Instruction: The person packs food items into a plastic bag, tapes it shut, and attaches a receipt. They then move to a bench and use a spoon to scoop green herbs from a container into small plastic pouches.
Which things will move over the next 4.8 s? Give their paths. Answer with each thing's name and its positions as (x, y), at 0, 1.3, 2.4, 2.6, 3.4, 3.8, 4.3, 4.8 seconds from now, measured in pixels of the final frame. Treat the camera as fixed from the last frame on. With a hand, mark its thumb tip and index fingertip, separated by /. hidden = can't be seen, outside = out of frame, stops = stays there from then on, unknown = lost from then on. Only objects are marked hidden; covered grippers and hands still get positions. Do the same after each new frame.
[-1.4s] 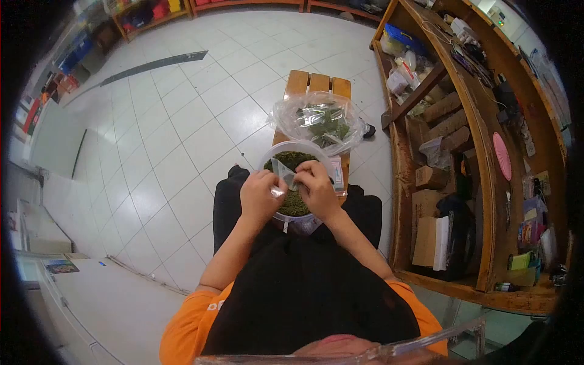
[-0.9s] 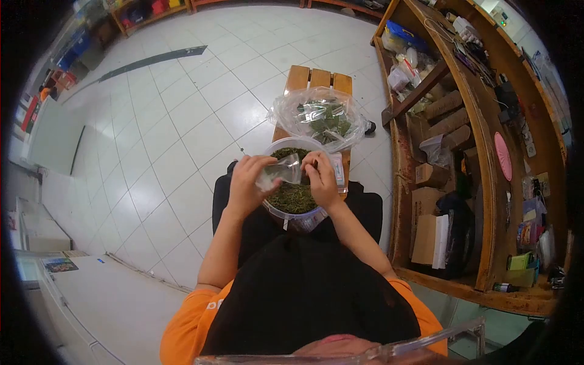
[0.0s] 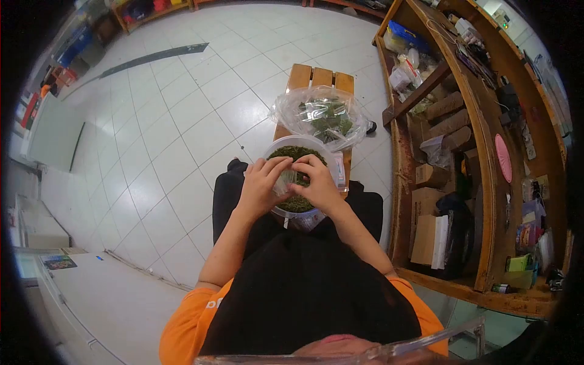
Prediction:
left hand: (289, 188)/(291, 162) (302, 190)/(293, 159) (279, 177)/(279, 174) (278, 175)/(278, 174) (277, 180)/(274, 174) (286, 178)/(285, 162) (275, 170)/(269, 162) (278, 178)/(272, 180)
right hand: (292, 183)/(292, 169) (342, 150)/(337, 151) (294, 179)/(294, 171) (296, 177)/(298, 173) (287, 178)/(296, 178) (297, 168)/(295, 162) (296, 179)/(298, 174) (299, 182)/(299, 175)

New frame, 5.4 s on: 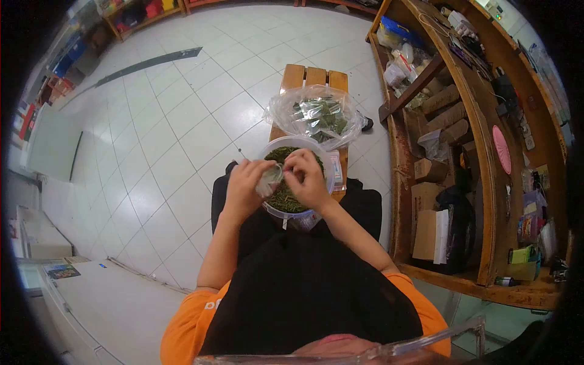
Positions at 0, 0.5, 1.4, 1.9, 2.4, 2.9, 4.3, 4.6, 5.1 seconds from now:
small clear plastic pouch: (271, 178) (239, 167) (290, 173) (277, 173) (279, 178) (294, 150) hidden hidden hidden
small clear plastic pouch: hidden hidden hidden hidden hidden hidden (277, 171) (272, 176) (240, 166)
black spoon: hidden (295, 160) (315, 162) hidden hidden hidden hidden hidden (290, 164)
left hand: (273, 188)/(273, 162) (256, 176)/(234, 148) (300, 184)/(290, 155) (289, 179)/(274, 156) (272, 176)/(268, 175) (277, 174)/(268, 157) (279, 186)/(276, 180) (274, 185)/(272, 163) (255, 175)/(236, 150)
right hand: (288, 178)/(286, 167) (289, 163)/(290, 161) (325, 161)/(325, 161) (289, 181)/(287, 175) (289, 176)/(288, 169) (309, 145)/(303, 157) (286, 186)/(282, 172) (285, 172)/(284, 166) (286, 161)/(288, 157)

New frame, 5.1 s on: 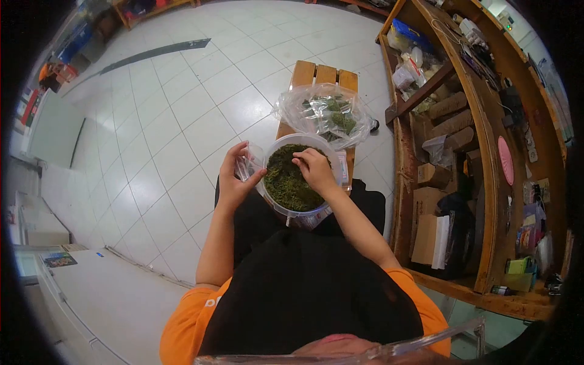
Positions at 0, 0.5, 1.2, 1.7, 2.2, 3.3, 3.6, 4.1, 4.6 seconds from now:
small clear plastic pouch: (250, 162) (248, 161) (273, 172) (296, 172) (298, 168) (289, 169) (286, 177) (285, 170) hidden
black spoon: (299, 162) (307, 158) (338, 156) (347, 152) (333, 163) (315, 167) hidden hidden hidden
left hand: (264, 172)/(246, 145) (257, 169)/(247, 149) (287, 181)/(264, 156) (308, 182)/(297, 159) (311, 176)/(298, 155) (278, 164)/(279, 159) (284, 173)/(281, 171) (283, 171)/(280, 157) (298, 180)/(303, 167)
right hand: (296, 159)/(297, 155) (302, 155)/(301, 156) (348, 145)/(341, 148) (362, 139)/(353, 141) (332, 165)/(329, 163) (302, 168)/(305, 165) (295, 175)/(299, 170) (293, 177)/(296, 177) (299, 185)/(298, 177)

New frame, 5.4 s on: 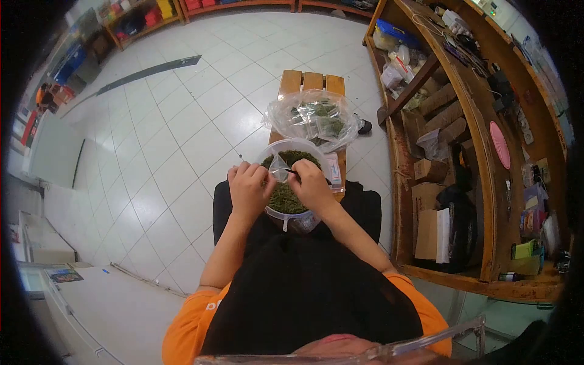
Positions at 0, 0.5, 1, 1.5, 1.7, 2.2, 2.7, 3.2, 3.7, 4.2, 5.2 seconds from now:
small clear plastic pouch: (278, 169) (279, 186) (261, 171) (269, 173) (283, 177) (276, 170) (280, 179) (282, 182) (306, 146) hidden hidden
black spoon: (291, 171) (294, 172) (297, 172) (320, 158) (323, 152) hidden hidden hidden hidden hidden hidden
printed packet of empty pouches: (306, 224) (306, 224) (306, 224) (306, 224) (306, 224) (306, 224) (306, 224) (306, 224) (306, 224) (306, 224) (327, 208)
left hand: (270, 174)/(265, 179) (283, 193)/(283, 165) (273, 183)/(258, 152) (279, 184)/(265, 153) (291, 188)/(284, 158) (286, 178)/(272, 151) (270, 176)/(268, 172) (276, 178)/(274, 176) (281, 178)/(276, 160) (278, 181)/(277, 169) (325, 212)/(329, 200)
right hand: (291, 176)/(294, 171) (282, 187)/(281, 175) (293, 175)/(298, 175) (323, 148)/(317, 154) (331, 143)/(325, 147) (289, 178)/(287, 172) (293, 170)/(292, 164) (287, 184)/(292, 183) (306, 140)/(307, 143) (350, 142)/(351, 141) (333, 213)/(333, 209)

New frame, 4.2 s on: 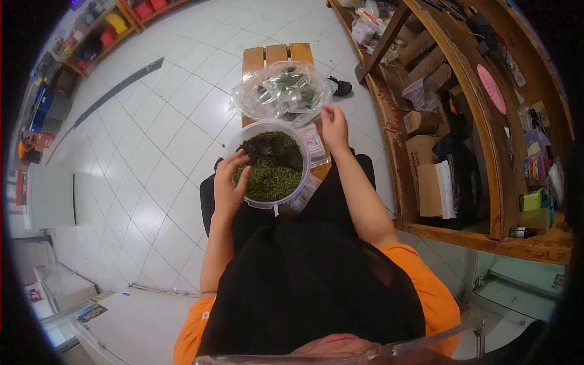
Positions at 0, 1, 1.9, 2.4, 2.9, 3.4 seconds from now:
printed packet of empty pouches: (306, 193) (312, 186) (330, 195) (322, 193) (315, 191) (308, 190)
stack of empty clear pouches: hidden hidden hidden (344, 188) (323, 172) (329, 150)
left hand: (249, 171)/(245, 160) (304, 195)/(304, 182) (338, 204)/(323, 170) (343, 204)/(335, 166) (333, 196)/(333, 169) (234, 159)/(227, 147)
right hand: (322, 110)/(323, 108) (319, 190)/(319, 185) (343, 199)/(341, 188) (356, 189)/(354, 186) (325, 159)/(328, 158) (347, 141)/(346, 140)

